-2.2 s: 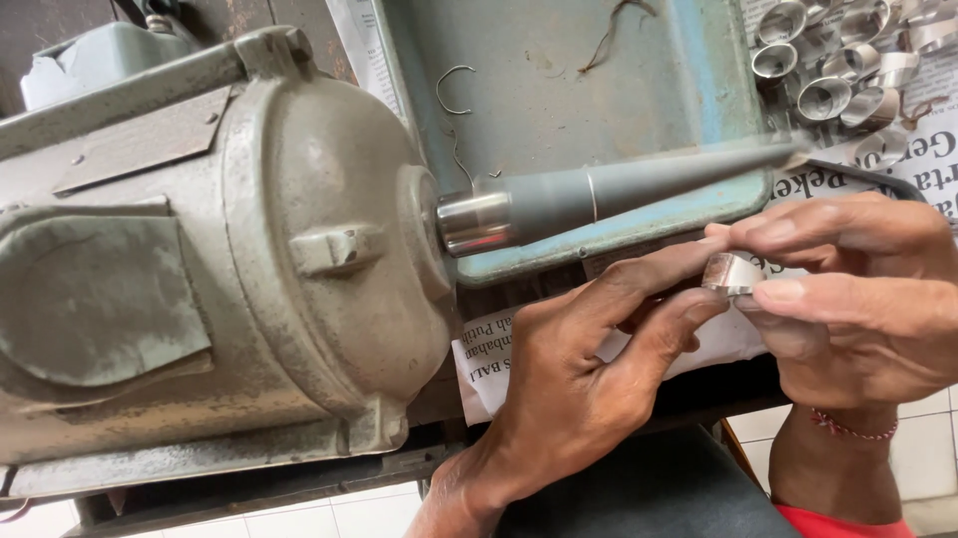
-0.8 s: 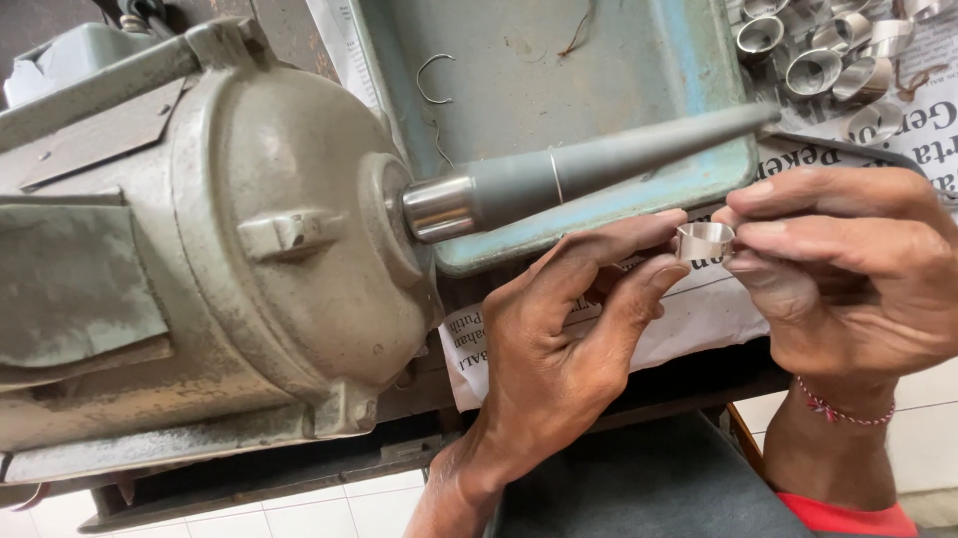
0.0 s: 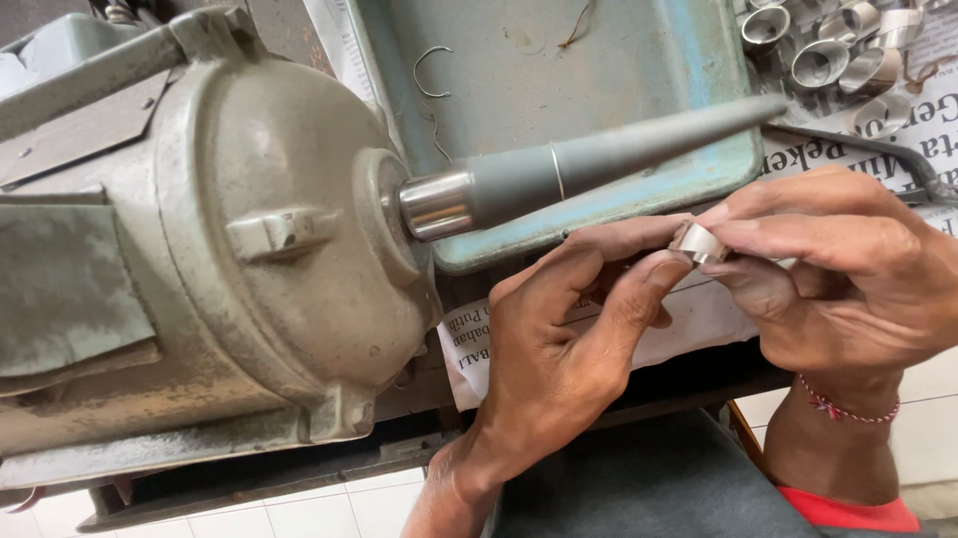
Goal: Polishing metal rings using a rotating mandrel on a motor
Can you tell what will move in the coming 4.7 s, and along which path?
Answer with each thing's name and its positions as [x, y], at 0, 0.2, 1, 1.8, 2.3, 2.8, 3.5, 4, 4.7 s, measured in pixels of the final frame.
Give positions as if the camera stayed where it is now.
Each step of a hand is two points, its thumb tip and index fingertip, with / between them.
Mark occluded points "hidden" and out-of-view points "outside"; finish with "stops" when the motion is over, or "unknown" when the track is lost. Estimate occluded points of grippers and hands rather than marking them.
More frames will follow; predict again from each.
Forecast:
wide silver ring: [699, 245] [699, 244] [693, 266] [703, 249] [780, 110] [702, 144] [693, 148] [696, 145] [686, 146]
left hand: [670, 258]/[687, 231] [683, 272]/[676, 216] [696, 304]/[707, 218] [690, 286]/[728, 270] [702, 289]/[732, 252] [714, 293]/[736, 272] [658, 277]/[668, 177] [661, 283]/[677, 173] [650, 293]/[668, 164]
right hand: [726, 265]/[747, 231] [737, 275]/[745, 223] [718, 285]/[753, 220] [696, 276]/[721, 218] [771, 137]/[804, 78] [711, 164]/[720, 110] [703, 176]/[703, 105] [688, 173]/[720, 108] [690, 175]/[723, 93]

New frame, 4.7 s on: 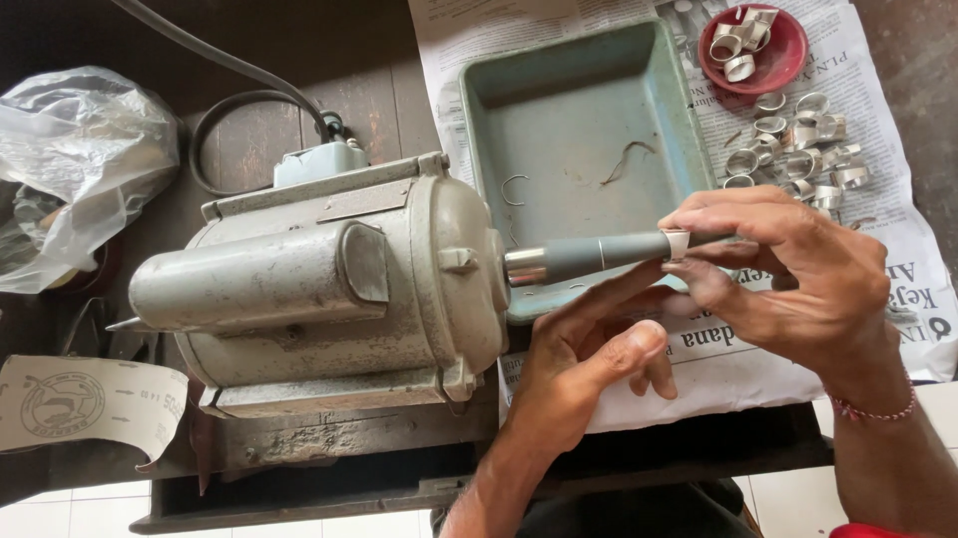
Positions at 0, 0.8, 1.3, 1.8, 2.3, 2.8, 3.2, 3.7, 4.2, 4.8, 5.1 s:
wide silver ring: [675, 244] [656, 247] [660, 244] [766, 229] [759, 244] [742, 244] [698, 240] [683, 242] [676, 241] stops
left hand: [653, 332]/[666, 256] [628, 319]/[649, 265] [626, 317]/[652, 266] [651, 312]/[677, 296] [660, 314]/[686, 298] [663, 316]/[687, 300] [663, 318]/[690, 306] [666, 321]/[693, 311] [667, 326]/[690, 316] stops
right hand: [679, 262]/[694, 216] [658, 269]/[678, 215] [663, 260]/[677, 215] [758, 240]/[793, 210] [752, 253]/[777, 213] [733, 253]/[755, 210] [688, 248]/[701, 211] [668, 263]/[682, 222] [663, 267]/[676, 221] [660, 259]/[667, 225] [657, 260]/[674, 216]

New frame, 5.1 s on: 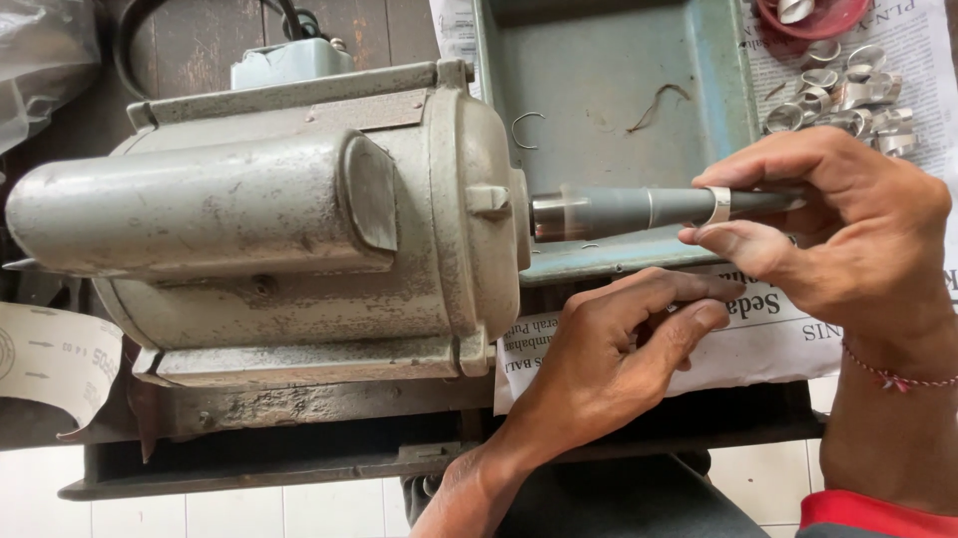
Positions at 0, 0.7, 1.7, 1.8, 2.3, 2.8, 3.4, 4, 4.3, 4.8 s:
wide silver ring: [718, 205] [721, 205] [726, 202] [726, 202] [799, 191] [850, 217] [839, 228] [842, 238] [857, 224] [850, 220]
left hand: [718, 310]/[739, 298] [725, 321]/[747, 297] [725, 328]/[749, 298] [725, 328]/[749, 298] [730, 327]/[744, 303] [734, 328]/[750, 304] [734, 325]/[757, 294] [736, 323]/[754, 293] [732, 325]/[748, 297] [729, 328]/[743, 300]
right hand: [698, 225]/[726, 175] [701, 224]/[731, 176] [702, 218]/[724, 180] [701, 215]/[721, 182] [770, 201]/[772, 187] [821, 238]/[820, 205] [795, 237]/[868, 202] [819, 254]/[872, 215] [839, 253]/[890, 195] [903, 221]/[875, 205]

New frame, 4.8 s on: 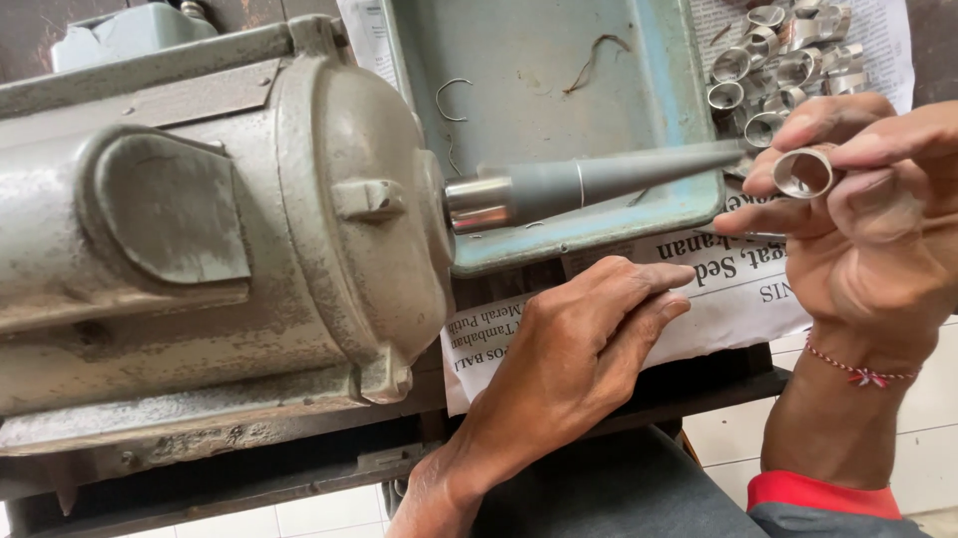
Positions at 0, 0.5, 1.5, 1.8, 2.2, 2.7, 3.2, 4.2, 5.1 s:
wide silver ring: [804, 173] [773, 157] [659, 170] [657, 172] [657, 173] [656, 172] [654, 170] [744, 275] [725, 272]
left hand: [682, 307]/[695, 274] [682, 307]/[694, 274] [675, 308]/[680, 284] [674, 310]/[679, 282] [674, 310]/[679, 282] [672, 308]/[676, 284] [674, 308]/[673, 287] [710, 299]/[705, 241] [710, 299]/[705, 255]
right hand: [860, 170]/[830, 155] [759, 176]/[815, 125] [642, 195]/[670, 143] [638, 185]/[658, 160] [637, 180]/[651, 162] [636, 186]/[650, 155] [639, 192]/[641, 143] [748, 282]/[765, 247] [758, 273]/[728, 233]

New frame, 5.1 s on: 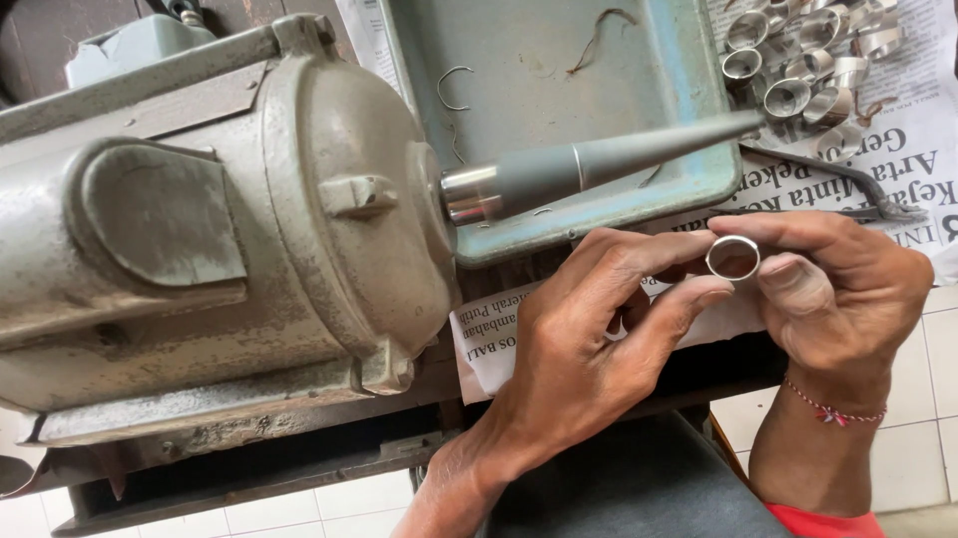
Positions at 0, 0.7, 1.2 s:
right hand: [771, 256]/[741, 215] [758, 249]/[734, 214] [750, 250]/[736, 214]

